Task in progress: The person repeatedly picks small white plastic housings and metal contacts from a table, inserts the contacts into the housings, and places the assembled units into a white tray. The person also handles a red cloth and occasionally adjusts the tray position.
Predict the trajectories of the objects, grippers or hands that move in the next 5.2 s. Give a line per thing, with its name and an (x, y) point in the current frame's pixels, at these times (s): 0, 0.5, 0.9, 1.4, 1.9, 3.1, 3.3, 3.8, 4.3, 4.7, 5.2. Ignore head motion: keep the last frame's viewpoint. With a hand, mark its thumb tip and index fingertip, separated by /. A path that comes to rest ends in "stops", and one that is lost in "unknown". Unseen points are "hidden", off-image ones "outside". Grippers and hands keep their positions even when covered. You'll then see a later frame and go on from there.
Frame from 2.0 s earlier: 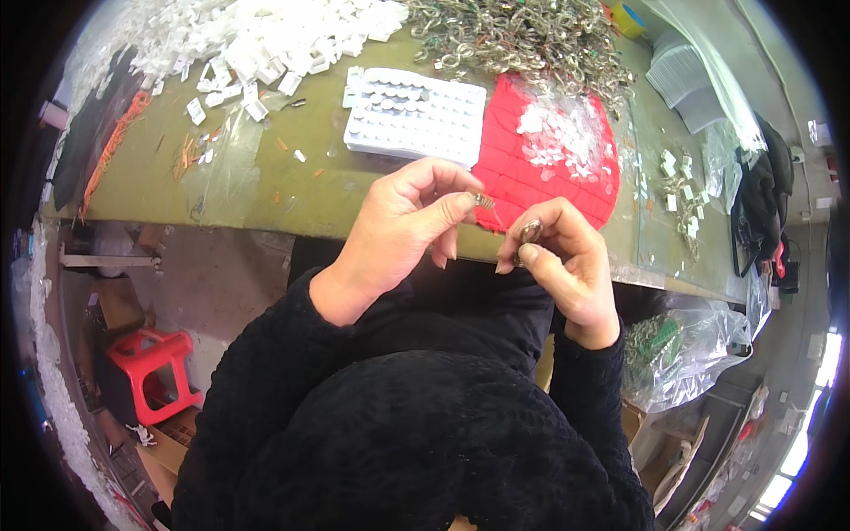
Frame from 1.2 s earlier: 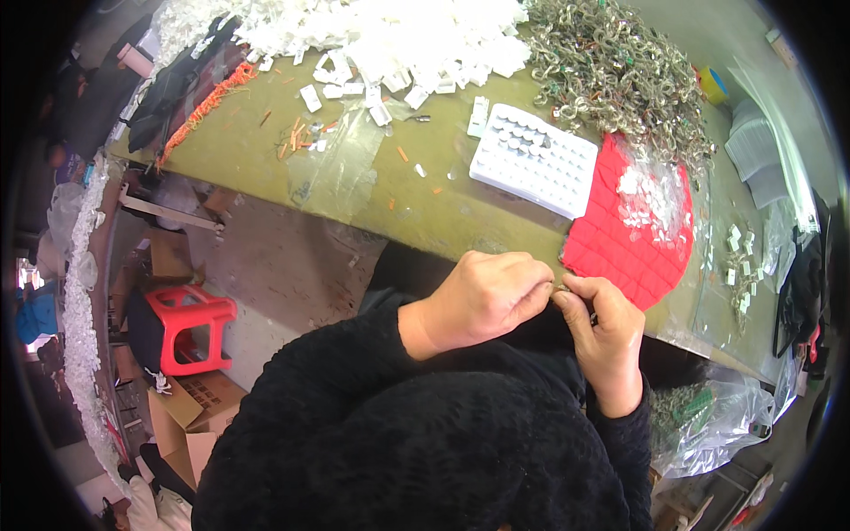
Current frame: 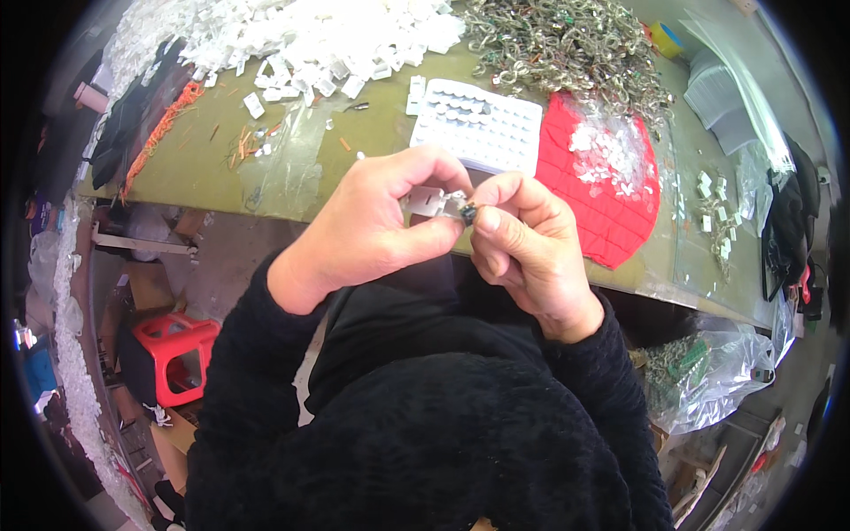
coiled LED wire string with switch: (470, 212) (482, 227) (484, 242) (516, 266) (492, 236) (436, 223) (449, 206) (450, 213) (441, 216) (442, 217) (422, 237)
white hinged plastic battery housing: (433, 202) (446, 208) (452, 227) (457, 208) (457, 214) (401, 175) (404, 166) (419, 167) (420, 164) (420, 167) (408, 181)
silver button cell batteries: hidden hidden hidden hidden hidden hidden hidden (491, 102) (428, 168) (426, 171) (413, 201)
left hand: (454, 227)/(461, 196) (464, 239)/(463, 202) (480, 258)/(468, 220) (461, 216)/(471, 201) (466, 223)/(472, 204) (393, 185)/(416, 172) (398, 173)/(430, 161) (411, 173)/(442, 167) (409, 165)/(437, 161) (415, 167)/(431, 171) (400, 191)/(429, 188)
right hand: (489, 209)/(478, 204) (498, 217)/(491, 219) (486, 250)/(481, 229) (481, 243)/(496, 230) (494, 235)/(496, 233) (500, 120)/(500, 110) (493, 133)/(496, 124) (498, 110)/(496, 99) (449, 175)/(439, 156) (442, 177)/(442, 163) (416, 195)/(439, 185)

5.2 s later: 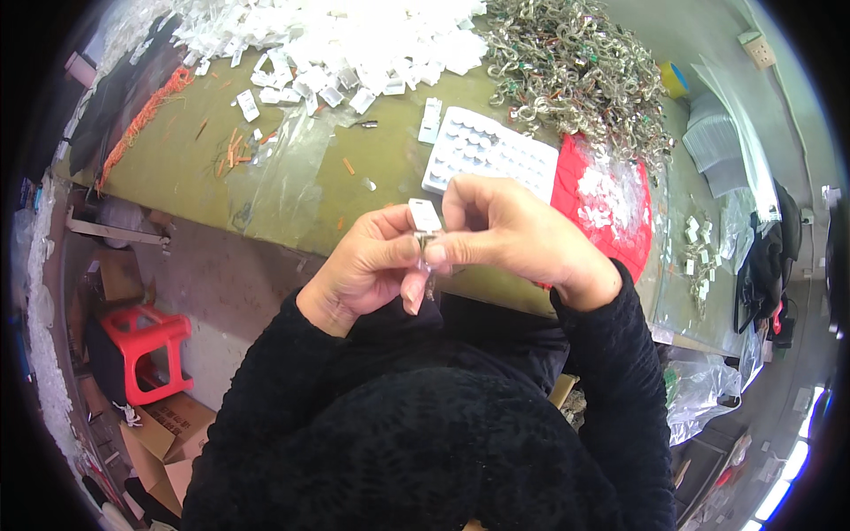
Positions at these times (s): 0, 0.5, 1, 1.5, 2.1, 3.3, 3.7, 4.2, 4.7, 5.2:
coiled LED wire string with switch: (432, 284) (447, 262) (452, 268) (453, 290) (461, 341) (501, 317) (509, 338) (516, 335) (511, 341) hidden
white hinged plastic battery housing: (426, 228) (427, 204) (436, 211) (447, 238) (474, 308) (508, 280) (516, 306) (521, 295) (517, 307) (523, 299)
silver button cell batteries: (428, 248) (432, 213) (439, 224) (449, 260) (472, 315) hidden hidden hidden hidden hidden
left hand: (415, 236)/(440, 229) (410, 205)/(438, 198) (423, 209)/(437, 213) (440, 243)/(448, 241) (466, 307)/(473, 301) (501, 280)/(516, 268) (508, 299)/(524, 293) (511, 286)/(528, 288) (514, 302)/(522, 302) (528, 297)/(526, 291)
right hand: (433, 244)/(455, 232) (456, 180)/(457, 169) (456, 230)/(463, 213) (452, 245)/(463, 222) (492, 293)/(492, 286) (542, 315)/(546, 296) (614, 241)/(614, 235) (551, 308)/(549, 288) (539, 328)/(552, 317) (528, 330)/(538, 299)

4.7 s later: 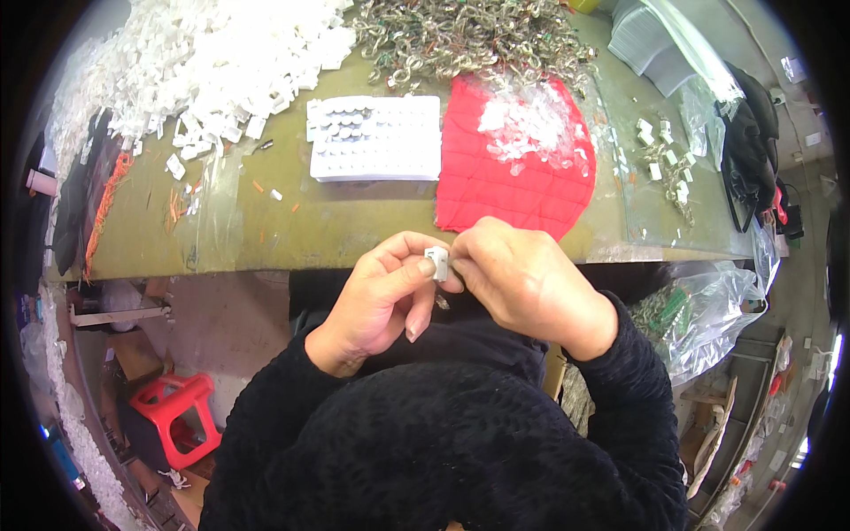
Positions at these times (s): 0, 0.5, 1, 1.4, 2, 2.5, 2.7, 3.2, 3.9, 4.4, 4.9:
coiled LED wire string with switch: hidden hidden hidden hidden hidden hidden (511, 110) (476, 161) (467, 185) (468, 204) (466, 215)
left hand: (429, 258)/(443, 257) (442, 249)/(447, 245) (436, 238)/(433, 234) (428, 240)/(430, 234) (423, 235)/(427, 228) (421, 232)/(428, 223) (441, 230)/(427, 187) (456, 188)/(461, 164) (433, 193)/(452, 185) (432, 197)/(451, 200) (422, 197)/(435, 194)
right hand: (462, 278)/(470, 261) (459, 284)/(449, 248) (607, 104)/(616, 98) (612, 84)/(616, 86) (592, 24)/(593, 21) outside (611, 26)/(585, 22) (535, 77)/(502, 77) (484, 175)/(487, 151) (464, 185)/(461, 191) (482, 191)/(478, 203)

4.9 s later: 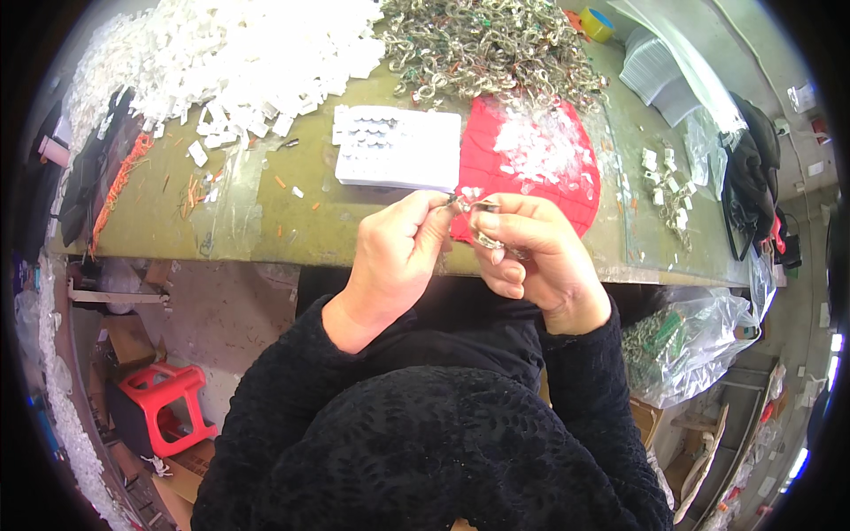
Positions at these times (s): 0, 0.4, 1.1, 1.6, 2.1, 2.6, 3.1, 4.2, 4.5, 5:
coiled LED wire string with switch: (481, 226) (440, 251) (443, 205) (423, 214) (451, 252) (483, 205) (449, 253) (445, 231) (392, 253) (413, 235)
white hinged plastic battery housing: (283, 125) (283, 125) (283, 125) (283, 125) (283, 125) (283, 125) (283, 125) (312, 161) (384, 259) (383, 221)
left hand: (441, 206)/(453, 204) (414, 193)/(449, 197) (416, 198)/(442, 196) (418, 207)/(425, 206) (445, 244)/(451, 247) (447, 230)/(455, 219) (422, 232)/(422, 234) (312, 168)/(308, 158) (378, 257)/(386, 247) (403, 245)/(413, 219)
right hand: (498, 204)/(492, 215) (549, 106)/(544, 97) (457, 227)/(457, 202) (485, 227)/(471, 203) (561, 108)/(565, 83) (473, 220)/(470, 205) (453, 267)/(448, 254) (458, 231)/(447, 224) (410, 250)/(403, 245) (431, 239)/(425, 237)

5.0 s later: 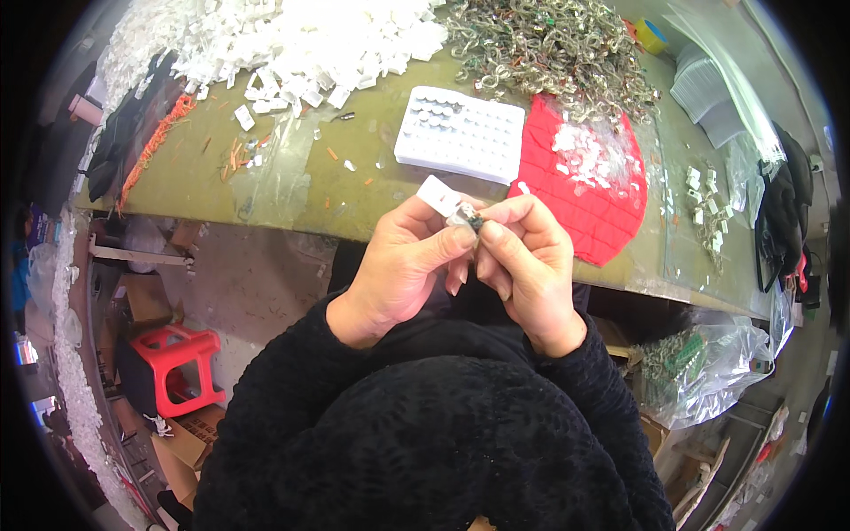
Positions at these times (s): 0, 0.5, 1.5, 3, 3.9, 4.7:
coiled LED wire string with switch: (475, 222) (474, 249) (483, 231) (427, 222) (424, 208) (423, 246)
white hinged plastic battery housing: (446, 203) (446, 229) (448, 216) (389, 166) (385, 163) (421, 197)
silver button cell batteries: hidden hidden hidden hidden (471, 121) (434, 205)
left hand: (463, 231)/(473, 206) (476, 265)/(465, 228) (463, 230)/(471, 209) (385, 177)/(413, 159) (377, 179)/(406, 158) (408, 209)/(427, 204)
right hand: (494, 227)/(487, 225) (482, 256)/(476, 237) (483, 239)/(497, 236) (480, 114)/(485, 107) (482, 126)/(480, 116) (444, 218)/(442, 197)

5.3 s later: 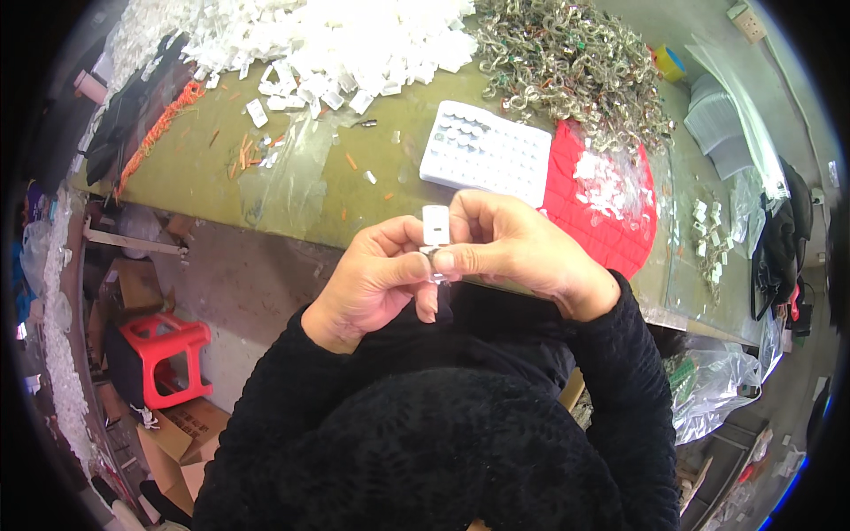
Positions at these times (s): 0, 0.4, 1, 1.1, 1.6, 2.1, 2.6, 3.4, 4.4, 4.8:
coiled LED wire string with switch: (445, 303) (419, 234) hidden hidden hidden (485, 315) (487, 313) (489, 310) (497, 328) hidden
white hinged plastic battery housing: (436, 242) (396, 192) (437, 219) (445, 234) (475, 318) (484, 290) (481, 281) (490, 281) (504, 304) (511, 296)
silver button cell batteries: (437, 260) (403, 208) (436, 241) (444, 256) (471, 326) hidden hidden hidden hidden hidden
left hand: (424, 251)/(444, 234) (382, 201)/(408, 191) (420, 227)/(436, 226) (434, 240)/(447, 240) (469, 316)/(479, 308) (476, 274)/(486, 281) (482, 291)/(489, 271) (477, 267)/(495, 275) (499, 292)/(506, 299) (518, 284)/(520, 281)
right hand: (441, 254)/(455, 241) (446, 154)/(445, 140) (447, 241)/(453, 227) (453, 254)/(462, 239) (490, 312)/(489, 295) (498, 311)/(488, 284) (494, 308)/(493, 275) (544, 262)/(546, 257) (521, 312)/(534, 313) (511, 317)/(514, 276)

